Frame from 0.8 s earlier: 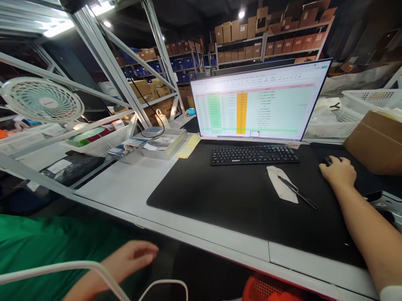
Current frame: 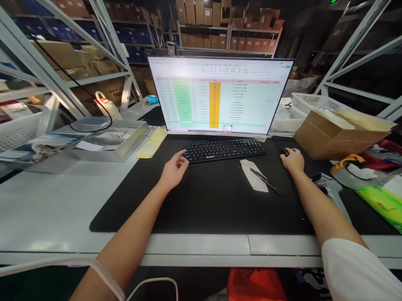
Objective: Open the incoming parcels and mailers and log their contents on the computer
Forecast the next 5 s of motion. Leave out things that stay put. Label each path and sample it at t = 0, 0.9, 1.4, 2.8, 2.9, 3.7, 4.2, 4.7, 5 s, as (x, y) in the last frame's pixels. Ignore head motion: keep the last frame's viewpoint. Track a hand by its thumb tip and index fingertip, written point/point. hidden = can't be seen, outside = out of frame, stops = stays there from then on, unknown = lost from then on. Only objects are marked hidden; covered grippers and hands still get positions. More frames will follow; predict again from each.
left hand: (188, 162)/(185, 151) (198, 176)/(202, 173) stops

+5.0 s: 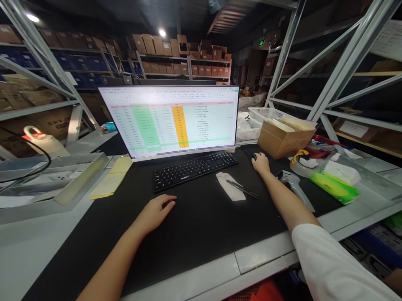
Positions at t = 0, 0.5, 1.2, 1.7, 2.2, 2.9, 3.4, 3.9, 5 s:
left hand: (175, 201)/(177, 199) (174, 201)/(177, 199) (174, 201)/(177, 199) (175, 201)/(177, 199) (175, 202)/(178, 200) (174, 204)/(179, 200) (177, 190)/(172, 180) (185, 184)/(177, 176) unknown

